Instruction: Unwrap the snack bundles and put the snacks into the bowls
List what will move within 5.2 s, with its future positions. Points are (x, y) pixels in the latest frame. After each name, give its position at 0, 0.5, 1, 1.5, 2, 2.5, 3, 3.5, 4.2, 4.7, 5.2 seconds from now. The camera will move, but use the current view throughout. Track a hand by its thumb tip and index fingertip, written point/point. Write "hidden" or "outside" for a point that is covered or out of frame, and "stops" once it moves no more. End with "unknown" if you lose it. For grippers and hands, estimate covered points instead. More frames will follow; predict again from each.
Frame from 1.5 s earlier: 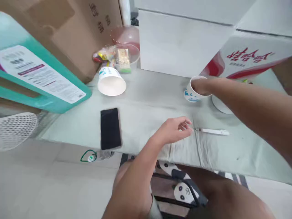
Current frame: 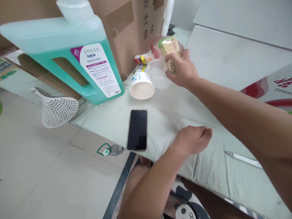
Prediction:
green-edged cracker packets: (170, 52) (247, 147) (261, 144) (265, 144) (262, 147) (268, 138) (250, 129) (269, 149) (251, 144) (234, 141) (228, 141)
clear plastic wrap: (170, 52) (247, 148) (263, 145) (265, 144) (262, 147) (268, 138) (250, 129) (269, 149) (263, 157) (250, 153) (244, 149)
white utility knife: (244, 159) (244, 159) (233, 153) (256, 149) (236, 150) (227, 154) (243, 153) (257, 158) stops
left hand: (210, 130)/(202, 141) (241, 152)/(227, 140) (234, 129)/(235, 130) (238, 127)/(229, 127) (243, 148)/(234, 131) (243, 136)/(223, 121) (219, 122)/(213, 115) (237, 146)/(233, 129) (231, 123)/(213, 112) (211, 112)/(209, 118) (213, 116)/(202, 112)

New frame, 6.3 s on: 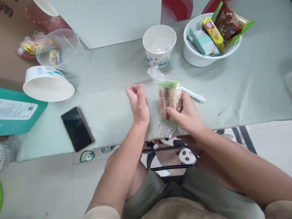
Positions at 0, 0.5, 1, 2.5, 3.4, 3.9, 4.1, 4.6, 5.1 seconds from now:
green-edged cracker packets: (170, 102) (176, 96) (169, 96) (165, 105) (154, 109) (153, 106) (150, 103) (146, 108) (139, 106)
clear plastic wrap: (165, 106) (171, 103) (165, 102) (132, 110) (113, 111) (109, 108) (110, 105) (105, 103) (103, 101)
left hand: (140, 82)/(139, 90) (158, 94)/(155, 101) (157, 94)/(157, 99) (99, 73)/(121, 86) (66, 88)/(85, 86) (78, 79)/(91, 82) (78, 80)/(89, 82) (73, 85)/(74, 88) (68, 82)/(72, 86)
right hand: (166, 109)/(173, 101) (171, 103)/(180, 97) (169, 100)/(170, 95) (177, 94)/(155, 102) (155, 105)/(147, 103) (152, 103)/(148, 103) (146, 100)/(145, 107) (144, 105)/(151, 103) (148, 114)/(145, 98)

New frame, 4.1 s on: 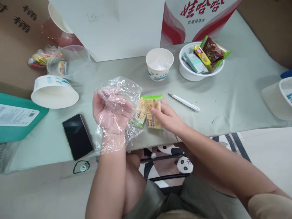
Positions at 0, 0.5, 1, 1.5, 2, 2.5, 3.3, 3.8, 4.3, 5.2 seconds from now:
green-edged cracker packets: (153, 112) (149, 116) (143, 114) (144, 116) (216, 37) (194, 54) (200, 55) stops
clear plastic wrap: (119, 113) (112, 110) (111, 109) (108, 111) (109, 110) (111, 110) (142, 125) (159, 108) (156, 114) (154, 109)
left hand: (94, 91)/(103, 93) (85, 94)/(88, 97) (83, 92)/(87, 96) (76, 94)/(83, 99) (82, 89)/(86, 96) (83, 90)/(88, 95) (123, 91)/(125, 97) (148, 104)/(145, 103) (140, 110)/(138, 107) (134, 109)/(127, 95)
right hand: (150, 109)/(148, 115) (147, 113)/(152, 111) (150, 121)/(147, 106) (153, 120)/(146, 110) (205, 58)/(215, 41) (194, 61)/(193, 57) (168, 99)/(164, 110) (186, 92)/(186, 96) (180, 100)/(180, 100) (178, 111)/(184, 93)

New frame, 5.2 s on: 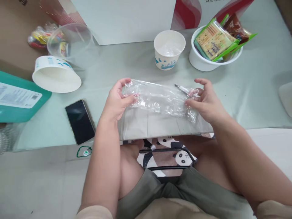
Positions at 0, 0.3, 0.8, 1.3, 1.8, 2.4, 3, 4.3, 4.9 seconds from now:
clear plastic wrap: (159, 99) (165, 96) (168, 107) (182, 135) (158, 94) (178, 93) (172, 95) (169, 104) (169, 103)
left hand: (137, 97)/(131, 82) (133, 99)/(131, 80) (129, 86)/(131, 84) (145, 88)/(153, 87) (163, 99)/(153, 99) (171, 102)/(160, 101) (164, 98)/(164, 95) (158, 101)/(154, 84) (159, 102)/(162, 96)
right hand: (184, 102)/(192, 83) (194, 96)/(200, 81) (200, 98)/(203, 88) (187, 118)/(177, 104) (183, 92)/(183, 87) (173, 102)/(183, 103) (171, 103)/(170, 90) (177, 98)/(182, 83) (173, 101)/(173, 95)

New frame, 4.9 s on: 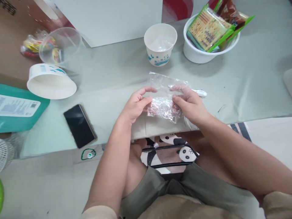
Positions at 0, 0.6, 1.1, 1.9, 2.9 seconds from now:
clear plastic wrap: (164, 100) (159, 104) (160, 106) (159, 95) (168, 40)
white plastic bowl of snacks: (211, 40) (211, 40) (211, 40) (211, 40) (218, 31)
left hand: (154, 100)/(157, 93) (153, 103)/(152, 92) (151, 94)/(154, 88) (163, 95)/(157, 93) (159, 49)/(158, 29)
right hand: (167, 98)/(168, 91) (169, 99)/(172, 101) (160, 114)/(165, 118) (163, 93)/(161, 92) (210, 58)/(217, 43)

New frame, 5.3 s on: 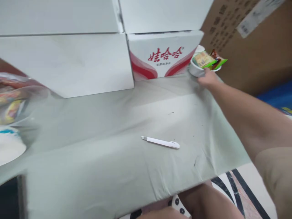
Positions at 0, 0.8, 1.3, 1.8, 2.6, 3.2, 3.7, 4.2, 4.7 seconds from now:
green-edged cracker packets: (205, 60) hidden hidden (198, 60) (198, 60) (198, 60) (198, 60) hidden hidden
white utility knife: (161, 142) (161, 142) (161, 142) (161, 142) (161, 142) (157, 143) (161, 138) (27, 129) (37, 126)
white plastic bowl of snacks: (204, 66) (197, 68) (197, 68) (197, 68) (197, 68) (197, 68) (197, 68) hidden hidden
white paper bowl with blue leaf print: (9, 145) (9, 145) (25, 142) (116, 124) (116, 127) (116, 113) stops
clear plastic bowl: (23, 105) (23, 105) (29, 110) (122, 104) (160, 103) stops
right hand: (202, 79)/(204, 72) (67, 132)/(70, 123) (17, 140)/(11, 133) (116, 126)/(113, 116) (164, 126)/(157, 120) (162, 141)/(158, 130) (154, 148)/(156, 142) (13, 149)/(10, 140) (17, 135)/(21, 133)

